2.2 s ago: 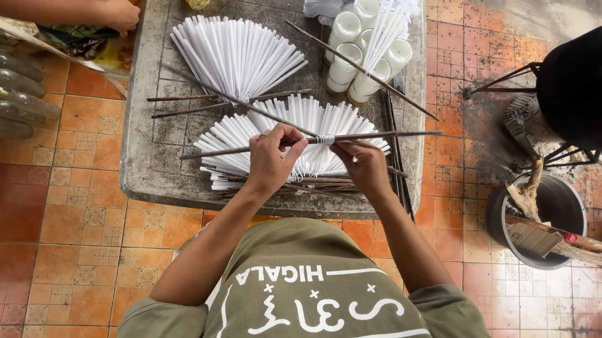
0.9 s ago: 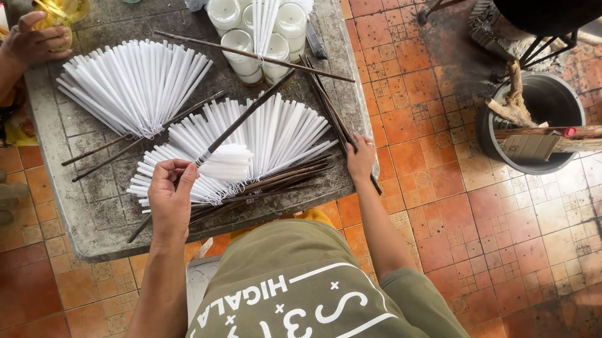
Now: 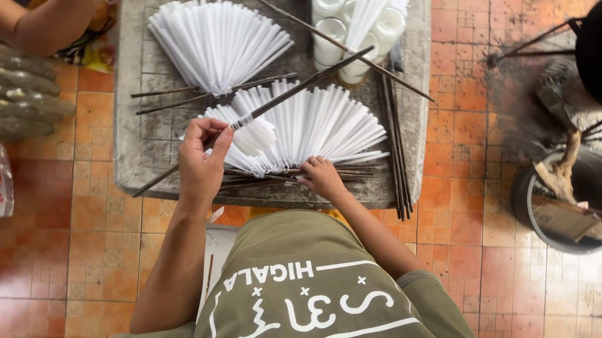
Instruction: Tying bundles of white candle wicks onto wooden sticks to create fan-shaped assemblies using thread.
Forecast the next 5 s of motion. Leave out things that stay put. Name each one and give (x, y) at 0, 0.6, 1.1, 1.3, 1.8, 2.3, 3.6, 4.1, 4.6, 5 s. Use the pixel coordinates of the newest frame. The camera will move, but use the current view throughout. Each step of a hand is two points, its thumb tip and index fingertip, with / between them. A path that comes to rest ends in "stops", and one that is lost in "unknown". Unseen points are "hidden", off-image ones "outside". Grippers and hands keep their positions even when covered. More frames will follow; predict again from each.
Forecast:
dark wooden stick with a thick bunch of white candles: (244, 121) (154, 125) (151, 146) (178, 155) (181, 142) (170, 133) (222, 132) (271, 136) (298, 130) (311, 137)
long dark wooden stick with a pale end: (306, 173) (266, 165) (272, 93) (317, 84) (310, 91) (311, 102) (277, 104) (315, 144) (414, 189) (400, 145)
left hand: (228, 128)/(223, 128) (121, 140)/(117, 137) (124, 156)/(125, 151) (169, 159)/(162, 157) (175, 144)/(169, 144) (170, 133)/(158, 134) (220, 135)/(211, 136) (256, 141)/(250, 142) (284, 136)/(278, 134) (299, 143)/(291, 142)
right hand: (300, 183)/(304, 170) (265, 172)/(269, 165) (297, 104)/(295, 100) (340, 96)/(338, 87) (331, 94)/(328, 88) (326, 103)/(323, 97) (307, 119)/(304, 115) (345, 160)/(347, 150) (411, 193)/(418, 188) (396, 151)/(401, 137)

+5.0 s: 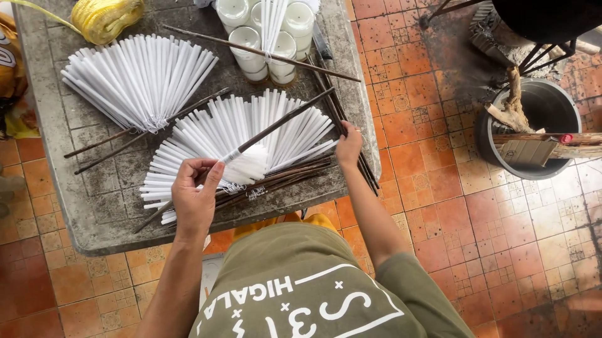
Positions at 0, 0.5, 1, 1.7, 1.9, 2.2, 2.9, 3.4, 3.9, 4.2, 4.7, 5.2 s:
dark wooden stick with a thick bunch of white candles: (233, 154) (217, 163) (198, 161) (144, 165) (132, 164) (125, 152) (133, 150) (110, 162) (88, 174) (90, 176) (168, 153) (247, 159)
long brown wooden stick: (262, 53) (262, 53) (262, 53) (262, 53) (262, 53) (264, 54) outside (222, 64) (210, 93) (210, 100) (185, 125) (247, 147)
left hand: (222, 164)/(215, 164) (205, 173)/(199, 175) (185, 170)/(180, 172) (129, 176)/(129, 178) (118, 175)/(119, 176) (108, 162)/(115, 163) (117, 162)/(121, 155) (105, 171)/(95, 170) (84, 181)/(73, 182) (88, 181)/(77, 184) (162, 180)/(154, 179) (230, 180)/(227, 176)
right hand: (342, 137)/(343, 122) (341, 138)/(338, 124) (293, 208)/(282, 193) (222, 133)/(225, 140) (237, 72)/(244, 91) (263, 71)/(269, 55) (265, 0)/(264, 1) (245, 65)/(240, 58) (213, 93)/(207, 86) (212, 103)/(199, 95) (202, 152)/(199, 143) (297, 169)/(292, 159)

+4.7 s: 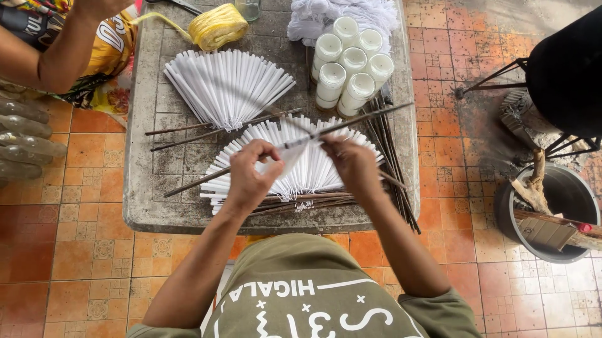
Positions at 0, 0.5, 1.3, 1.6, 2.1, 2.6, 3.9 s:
dark wooden stick with a thick bunch of white candles: (294, 143) (355, 163) (365, 167) (373, 166) (353, 158) (301, 158) (223, 121)
long brown wooden stick: (296, 126) (332, 158) (423, 184) (422, 156) (398, 160) (394, 161) hidden
left hand: (282, 164)/(276, 162) (336, 178)/(334, 174) (363, 162)/(353, 174) (362, 162)/(347, 177) (344, 158)/(331, 173) (296, 161)/(278, 174) (220, 123)/(219, 115)
right hand: (321, 149)/(321, 141) (383, 184)/(382, 174) (467, 189)/(472, 187) (444, 194)/(447, 189) (402, 186)/(409, 174) (400, 151)/(431, 147) (253, 117)/(253, 111)

